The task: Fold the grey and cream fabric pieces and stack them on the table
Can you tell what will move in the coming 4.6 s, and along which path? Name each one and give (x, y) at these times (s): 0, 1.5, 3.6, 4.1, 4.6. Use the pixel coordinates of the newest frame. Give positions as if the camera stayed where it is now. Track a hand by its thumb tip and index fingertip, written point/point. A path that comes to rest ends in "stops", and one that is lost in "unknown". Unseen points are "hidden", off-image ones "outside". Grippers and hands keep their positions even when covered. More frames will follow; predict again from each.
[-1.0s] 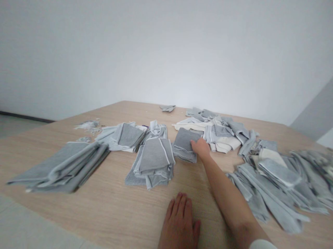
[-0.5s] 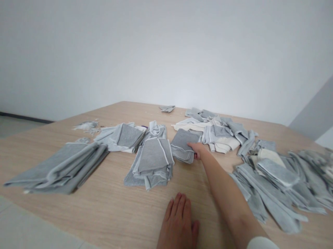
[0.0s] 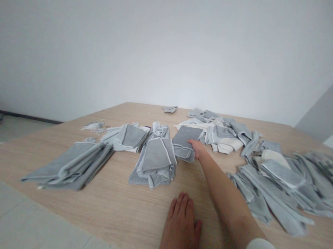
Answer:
folded grey fabric piece: (186, 142) (163, 151) (147, 143) (140, 140) (138, 140)
left hand: (199, 221)/(193, 202) (199, 221)/(193, 202) (199, 222)/(193, 200) (196, 224)/(199, 200) (196, 220)/(202, 199)
right hand: (189, 136)/(188, 137) (167, 148)/(169, 147) (152, 144)/(154, 144) (145, 143)/(148, 142) (142, 143)/(147, 143)

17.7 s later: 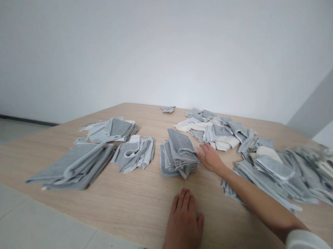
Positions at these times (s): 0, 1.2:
folded grey fabric piece: (182, 145) (175, 143)
stack of folded grey fabric: (177, 161) (170, 158)
right hand: (198, 152)/(200, 147) (177, 166)/(167, 156)

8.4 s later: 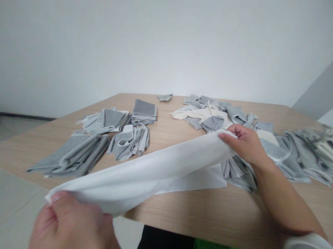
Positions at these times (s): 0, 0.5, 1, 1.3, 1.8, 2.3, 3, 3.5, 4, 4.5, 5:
long grey fabric piece with white reverse: (148, 174) (160, 175) (164, 176) (175, 180) (160, 194) (159, 191) (160, 194) (183, 205) (189, 212) (190, 204) (194, 188)
right hand: (219, 135)/(228, 140) (215, 138)/(226, 148) (216, 135)/(216, 145) (192, 157)/(198, 169) (187, 177)/(187, 183) (185, 172)/(186, 183) (189, 174)/(190, 188) (202, 191)/(197, 196) (212, 191)/(200, 193) (221, 179)/(210, 178) (232, 147)/(225, 143)

